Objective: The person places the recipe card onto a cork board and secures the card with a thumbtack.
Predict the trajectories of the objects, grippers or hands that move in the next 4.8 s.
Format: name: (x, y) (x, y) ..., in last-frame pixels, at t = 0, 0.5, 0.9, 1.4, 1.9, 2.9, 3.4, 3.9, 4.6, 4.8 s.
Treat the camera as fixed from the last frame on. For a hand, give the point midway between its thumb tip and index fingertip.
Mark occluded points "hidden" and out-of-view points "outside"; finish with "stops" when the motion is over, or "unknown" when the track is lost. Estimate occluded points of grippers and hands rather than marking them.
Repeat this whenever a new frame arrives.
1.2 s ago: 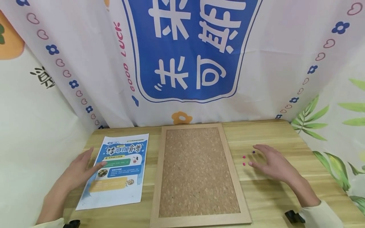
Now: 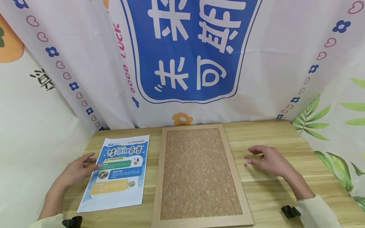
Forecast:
printed recipe card: (118, 170) (118, 170) (119, 170) (121, 170) (121, 170) (116, 163) (114, 157) (120, 156) (125, 156) (129, 155)
left hand: (93, 158) (94, 159) (93, 160) (94, 162) (94, 163) (87, 155) (84, 150) (89, 149) (94, 150) (98, 149)

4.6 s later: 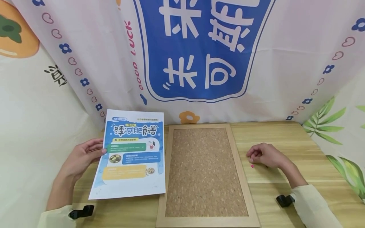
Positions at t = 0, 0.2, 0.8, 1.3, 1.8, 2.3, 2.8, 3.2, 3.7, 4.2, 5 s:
printed recipe card: (132, 152) (136, 152) (154, 149) (166, 149) (175, 151) (186, 156) (192, 158) (198, 161) (202, 164) stops
pink thumbtack: (251, 158) (251, 156) (250, 151) (248, 149) (245, 147) (244, 146) (243, 145) (241, 145) (238, 144) (234, 144) (233, 144)
left hand: (103, 145) (107, 144) (125, 140) (136, 139) (147, 141) (158, 145) (165, 146) (170, 148) (175, 150) stops
right hand: (243, 158) (243, 156) (242, 151) (240, 148) (237, 147) (236, 146) (236, 145) (234, 145) (231, 144) (228, 143) (226, 144)

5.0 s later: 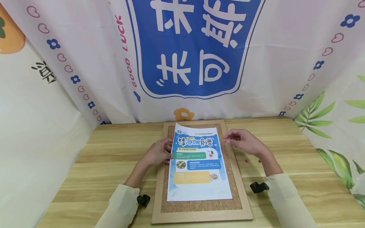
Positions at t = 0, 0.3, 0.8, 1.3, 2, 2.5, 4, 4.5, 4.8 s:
pink thumbtack: (227, 141) (224, 140) (216, 140) (208, 137) (200, 135) (197, 134) (191, 133) (188, 132) (186, 131)
right hand: (220, 140) (217, 140) (209, 139) (202, 136) (194, 134) (191, 133) (185, 132) (181, 131) (180, 131)

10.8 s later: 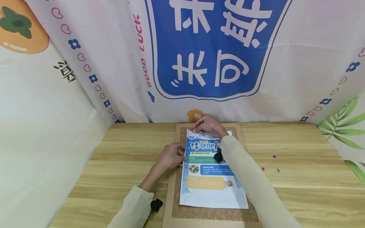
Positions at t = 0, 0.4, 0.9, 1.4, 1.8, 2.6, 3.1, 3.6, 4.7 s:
right hand: (188, 130) (188, 130) (188, 130) (188, 130) (188, 130) (187, 130) (187, 131) (190, 128) (216, 133)

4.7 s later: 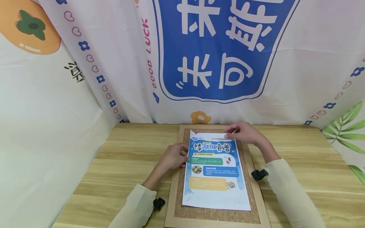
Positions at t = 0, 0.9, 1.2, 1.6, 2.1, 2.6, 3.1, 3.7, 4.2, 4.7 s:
right hand: (219, 135) (254, 145) (258, 150) (261, 155) (262, 160) (264, 165) (269, 166) (273, 167) (273, 168) (273, 172)

